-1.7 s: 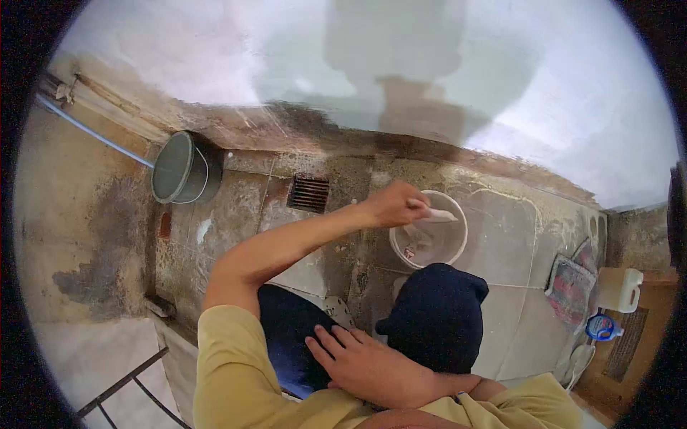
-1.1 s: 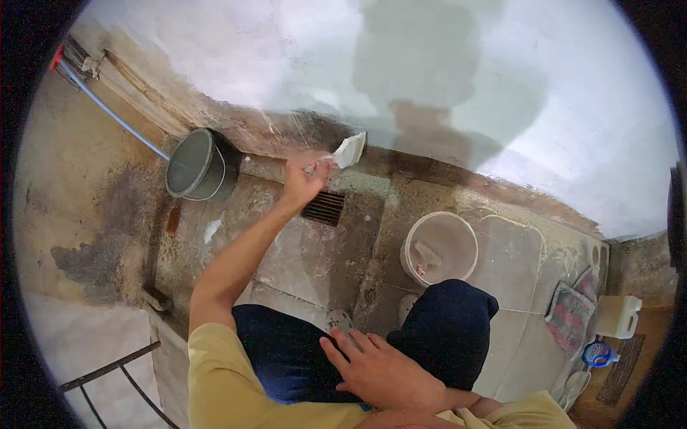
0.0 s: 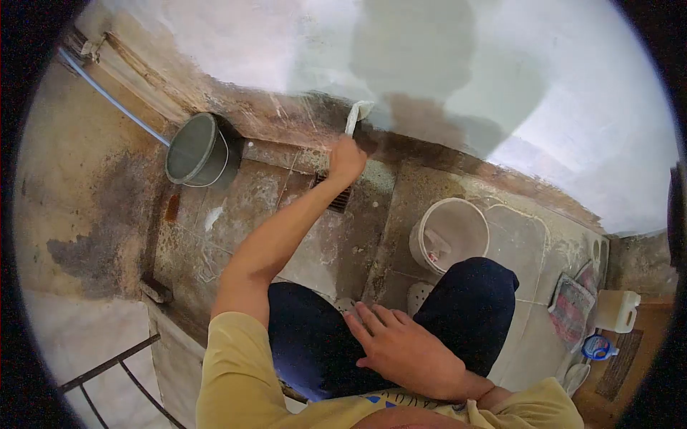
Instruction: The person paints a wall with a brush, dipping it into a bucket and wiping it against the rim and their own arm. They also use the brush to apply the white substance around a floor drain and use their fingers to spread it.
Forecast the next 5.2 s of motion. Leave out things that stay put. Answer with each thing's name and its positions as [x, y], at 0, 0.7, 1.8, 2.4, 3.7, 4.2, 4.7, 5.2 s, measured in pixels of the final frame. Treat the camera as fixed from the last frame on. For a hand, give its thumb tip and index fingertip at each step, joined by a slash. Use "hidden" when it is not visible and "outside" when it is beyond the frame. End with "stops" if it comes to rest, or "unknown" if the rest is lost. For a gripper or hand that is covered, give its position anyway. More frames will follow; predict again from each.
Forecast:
white paint-covered paintbrush: [353, 119] [358, 128] [374, 127] [374, 131] [373, 137] [344, 127] [366, 138] [354, 132]
left hand: [357, 148]/[349, 142] [353, 147]/[348, 152] [385, 150]/[381, 153] [370, 155]/[366, 154] [370, 163]/[364, 159] [348, 154]/[342, 153] [363, 159]/[359, 161] [350, 153]/[342, 152]
right hand: [362, 356]/[355, 311] [374, 360]/[361, 321] [371, 374]/[360, 327] stops

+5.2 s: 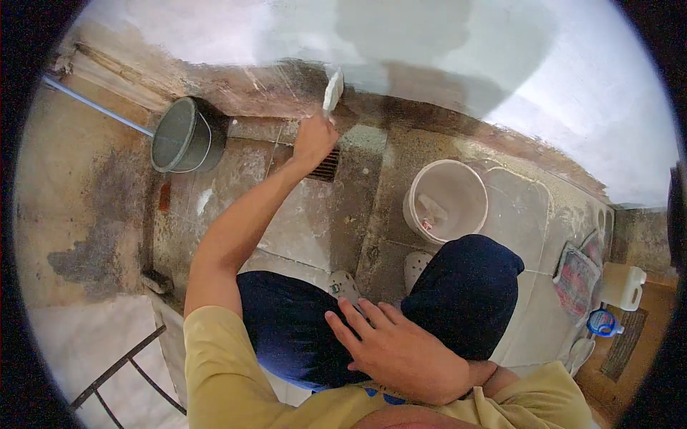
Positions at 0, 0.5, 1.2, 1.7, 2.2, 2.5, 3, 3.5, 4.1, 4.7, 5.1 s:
white paint-covered paintbrush: [332, 95] [331, 98] [332, 98] [329, 92] [312, 111] [280, 100] [291, 111] [332, 147] [370, 126] [477, 107] [528, 122]
left hand: [328, 118]/[321, 118] [324, 117]/[318, 115] [323, 117]/[316, 117] [320, 110]/[314, 110] [322, 119]/[325, 115] [308, 98]/[311, 102] [292, 91]/[309, 89] [333, 117]/[343, 114] [398, 120]/[403, 127] [484, 138]/[473, 142] [526, 167]/[502, 164]
right hand: [354, 360]/[339, 311] [353, 357]/[339, 310] [352, 357]/[336, 310] [357, 350]/[336, 309] [352, 357]/[337, 309] [349, 363]/[327, 320] [348, 356]/[337, 306] [353, 343]/[339, 298] [359, 354]/[351, 320] [442, 271]/[471, 232] [482, 227]/[515, 179]

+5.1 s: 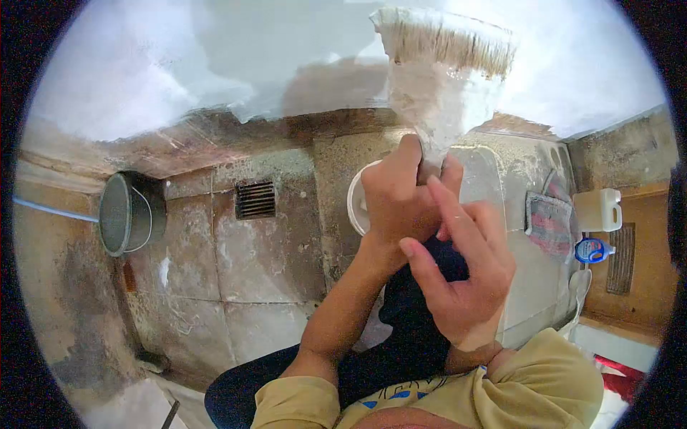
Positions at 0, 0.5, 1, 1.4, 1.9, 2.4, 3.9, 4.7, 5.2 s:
white paint-covered paintbrush: [441, 105] [461, 106] [362, 83] [347, 100] [253, 143] [213, 161] [208, 151] [232, 154] [287, 182]
left hand: [452, 155]/[423, 162] [453, 161]/[429, 162] [382, 122]/[369, 131] [373, 121]/[376, 130] [271, 124]/[286, 131] [220, 119]/[234, 117] [224, 111]/[237, 113] [242, 121]/[250, 122] [316, 174]/[326, 180]
right hand: [417, 241]/[438, 181] [407, 247]/[438, 174] [402, 250]/[414, 213] [388, 265]/[396, 226] [377, 282]/[386, 238] [380, 291]/[389, 244] [371, 300]/[397, 245] [384, 321]/[400, 264] [490, 293]/[474, 281]

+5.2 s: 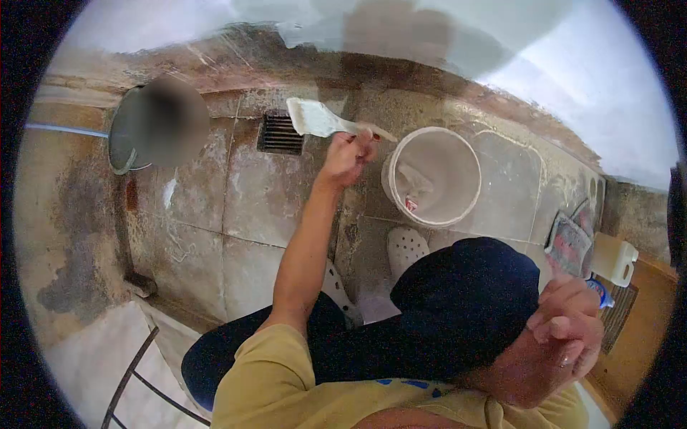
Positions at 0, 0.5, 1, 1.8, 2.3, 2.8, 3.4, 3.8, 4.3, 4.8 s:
white paint-covered paintbrush: [327, 122] [338, 124] [325, 114] [428, 166] [437, 151] [452, 144] [472, 129] [460, 120] [298, 55] [287, 72]
left hand: [364, 122]/[373, 131] [379, 150]/[384, 152] [376, 152]/[374, 147] [420, 226]/[462, 220] [424, 212]/[451, 225] [421, 154]/[449, 197] [472, 155]/[472, 184] [446, 153]/[439, 162] [282, 83]/[277, 81] [273, 100]/[268, 98]
right hand: [563, 356]/[542, 326] [566, 362]/[546, 334] [567, 352]/[546, 309] [462, 287]/[496, 259] [486, 268]/[499, 258] [497, 273]/[514, 262] [484, 291]/[508, 278] [456, 321]/[482, 303] [446, 313]/[470, 287] [426, 318]/[456, 293]

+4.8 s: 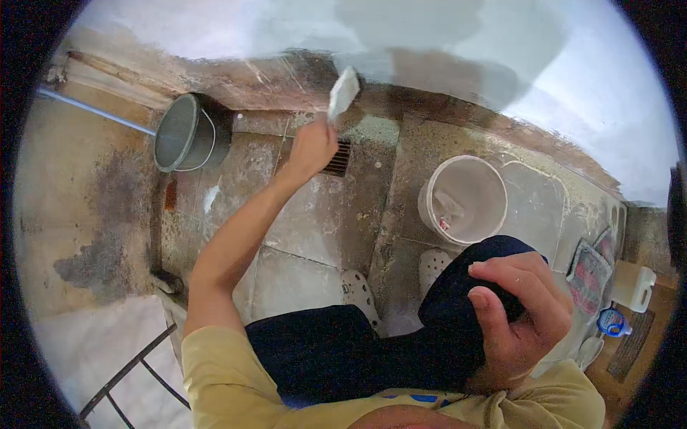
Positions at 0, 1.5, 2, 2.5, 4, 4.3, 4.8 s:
white paint-covered paintbrush: [341, 99] [311, 96] [291, 88] [298, 78] [274, 89] [346, 116] [454, 111]
left hand: [329, 122]/[323, 120] [310, 118]/[303, 120] [298, 110]/[293, 114] [299, 100]/[291, 102] [285, 118]/[278, 117] [333, 143]/[326, 138] [429, 127]/[424, 122]
right hand: [461, 292]/[485, 266] [480, 296]/[502, 275] [477, 298]/[496, 296] [461, 304]/[491, 294] [457, 296]/[484, 277] [447, 297]/[467, 286] [451, 303]/[479, 296]

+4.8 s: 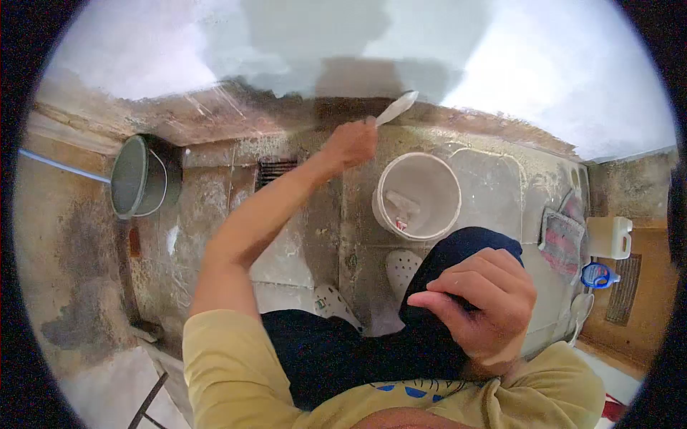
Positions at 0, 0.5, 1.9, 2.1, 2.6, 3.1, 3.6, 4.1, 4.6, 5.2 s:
white paint-covered paintbrush: [392, 112] [430, 188] [388, 181] [375, 179] [297, 119] [272, 114] [237, 105] [195, 120] [248, 104] [255, 100]
left hand: [369, 132]/[364, 128] [409, 189]/[402, 187] [354, 198]/[357, 179] [345, 191]/[346, 173] [281, 145]/[274, 138] [265, 135]/[256, 136] [230, 124]/[222, 129] [209, 138]/[205, 145] [242, 132]/[234, 132] [256, 129]/[250, 132]
right hand: [415, 300]/[441, 288] [399, 339]/[402, 317] [407, 364]/[412, 338] [410, 351]/[417, 331] [402, 339]/[407, 310] [382, 339]/[387, 308] [377, 330]/[382, 297] [379, 331]/[385, 296] [378, 330]/[384, 295] [374, 327]/[380, 292]

